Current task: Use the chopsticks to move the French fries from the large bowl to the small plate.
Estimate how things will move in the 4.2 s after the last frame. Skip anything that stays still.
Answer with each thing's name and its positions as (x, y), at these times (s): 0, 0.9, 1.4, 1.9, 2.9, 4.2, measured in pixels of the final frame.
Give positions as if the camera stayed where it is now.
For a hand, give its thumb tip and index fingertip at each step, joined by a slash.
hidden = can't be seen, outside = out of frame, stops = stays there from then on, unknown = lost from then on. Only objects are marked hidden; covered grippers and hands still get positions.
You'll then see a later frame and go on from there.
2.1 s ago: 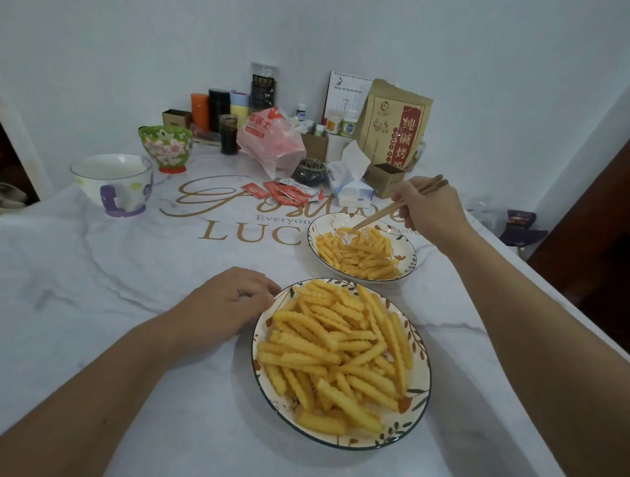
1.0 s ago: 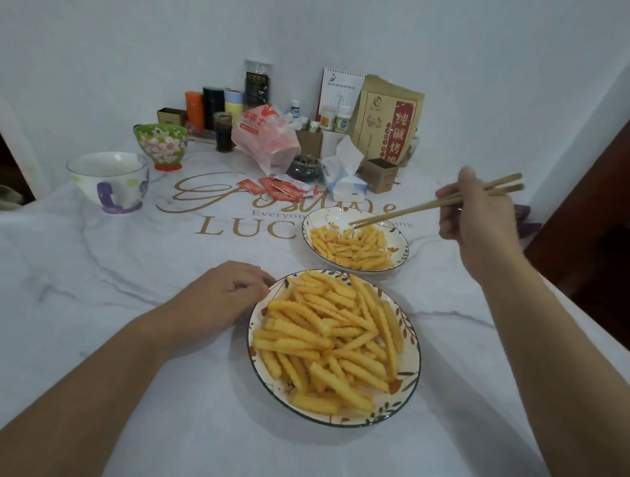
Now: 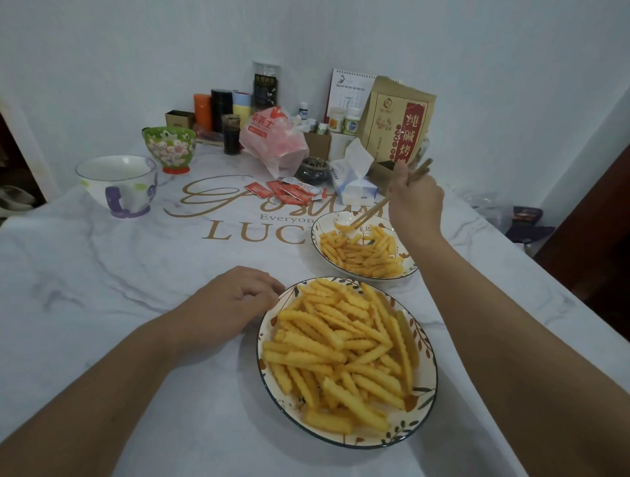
pair of wooden chopsticks: (390, 198) (488, 231) (452, 234) (459, 238) (510, 232) (468, 235)
right hand: (403, 160)/(388, 187) (511, 187)/(512, 217) (476, 211)/(451, 225) (488, 214)/(454, 230) (545, 201)/(529, 227) (497, 214)/(463, 227)

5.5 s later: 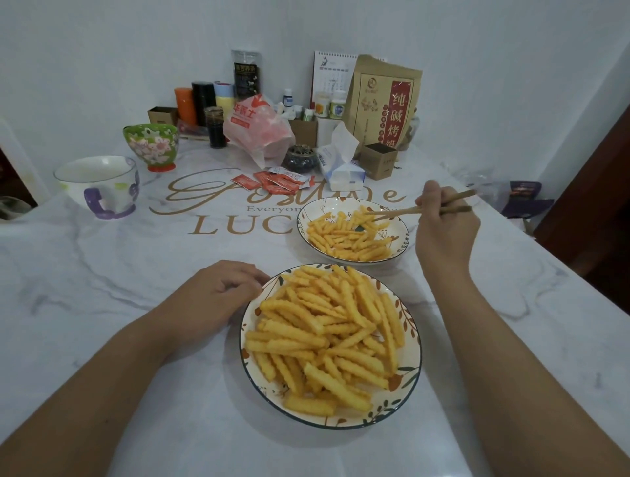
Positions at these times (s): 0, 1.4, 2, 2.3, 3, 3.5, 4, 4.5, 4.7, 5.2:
pair of wooden chopsticks: (421, 209) (432, 205) (411, 215) (444, 204) (376, 241) (409, 216) (387, 219) (415, 214) (384, 203) (359, 175)
crinkle-cut French fry: hidden hidden hidden (342, 214) (290, 318) (295, 320) stops
left hand: (261, 281)/(285, 288) (259, 283)/(279, 290) (259, 283)/(279, 290) (259, 282)/(280, 292) (259, 283)/(279, 295) (259, 282)/(281, 288) (258, 283)/(279, 294) (260, 284)/(280, 295) (261, 284)/(281, 299) (260, 284)/(278, 303)
right hand: (436, 181)/(417, 204) (459, 184)/(435, 201) (434, 182)/(405, 208) (496, 176)/(450, 198) (411, 183)/(389, 221) (433, 184)/(404, 209) (398, 195)/(377, 213) (447, 189)/(415, 208) (392, 182)/(379, 199) (369, 147)/(359, 166)

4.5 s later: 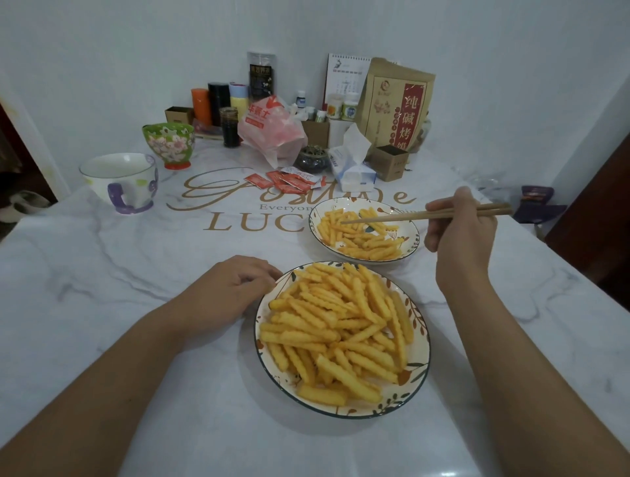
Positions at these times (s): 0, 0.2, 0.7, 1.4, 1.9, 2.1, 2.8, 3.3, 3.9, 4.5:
pair of wooden chopsticks: (426, 214) (396, 203) (372, 176) (451, 226) (402, 190) (384, 182) (421, 188) (451, 253) (421, 195) (379, 188)
crinkle-cut French fry: hidden hidden hidden hidden hidden hidden (329, 212) (364, 352) stops
right hand: (459, 191)/(427, 209) (404, 183)/(391, 199) (382, 148)/(372, 167) (476, 173)/(473, 204) (411, 164)/(397, 187) (393, 146)/(380, 176) (451, 167)/(435, 178) (463, 194)/(468, 225) (436, 163)/(418, 189) (394, 168)/(378, 178)

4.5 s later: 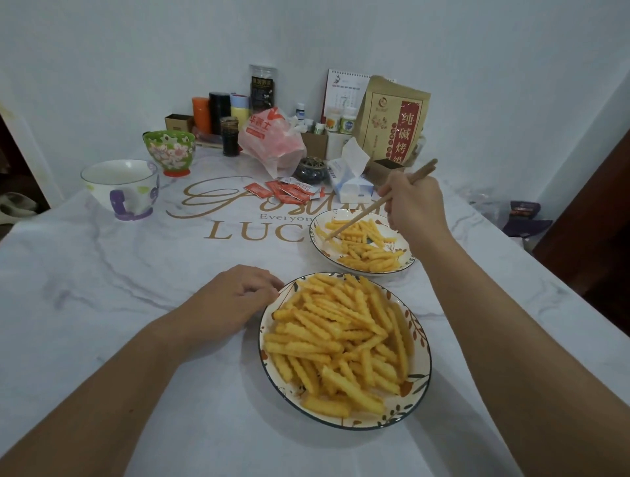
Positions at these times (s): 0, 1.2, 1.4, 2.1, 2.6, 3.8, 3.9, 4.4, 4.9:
pair of wooden chopsticks: (381, 202) (432, 217) (426, 220) (434, 223) (451, 220) (451, 221) (431, 227) (446, 220) (425, 227)
long crinkle-cut French fry: (326, 237) (365, 341) stops
crinkle-cut French fry: hidden hidden hidden (337, 241) (334, 273) stops
right hand: (395, 184)/(380, 193) (455, 192)/(431, 213) (448, 193)/(419, 215) (488, 182)/(446, 213) (494, 192)/(460, 212) (484, 203)/(464, 216) (465, 198)/(449, 217) (476, 201)/(454, 216) (438, 201)/(417, 221)

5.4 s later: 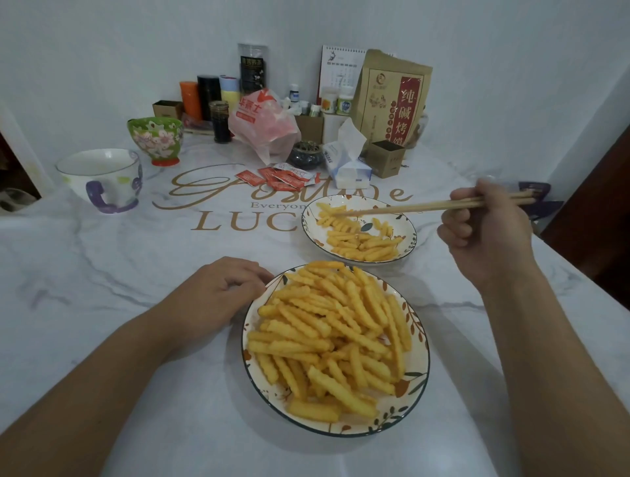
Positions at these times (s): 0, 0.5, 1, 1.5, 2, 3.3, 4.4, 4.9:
pair of wooden chopsticks: (438, 206) (433, 204) (410, 207) (374, 188) (425, 185) (382, 193) (380, 191) (389, 195)
short crinkle-cut French fry: hidden hidden hidden (323, 213) (331, 198) (312, 281) stops
right hand: (473, 181)/(457, 198) (465, 182)/(446, 199) (430, 179)/(405, 202) (387, 153)/(374, 180) (451, 171)/(429, 182) (398, 165)/(378, 189) (390, 160)/(375, 188) (411, 175)/(388, 191)

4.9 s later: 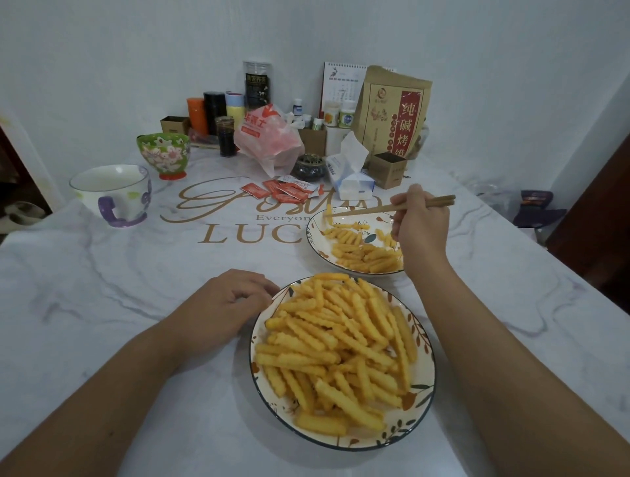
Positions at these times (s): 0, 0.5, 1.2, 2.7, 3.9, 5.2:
pair of wooden chopsticks: (392, 208) (421, 240) (400, 213) (424, 217) (437, 234) (395, 216)
crinkle-cut French fry: (328, 215) (337, 305) (338, 302) hidden hidden hidden
right hand: (414, 188)/(392, 204) (445, 190)/(445, 215) (415, 182)/(399, 208) (445, 193)/(421, 212) (465, 188)/(467, 211) (409, 190)/(390, 210)

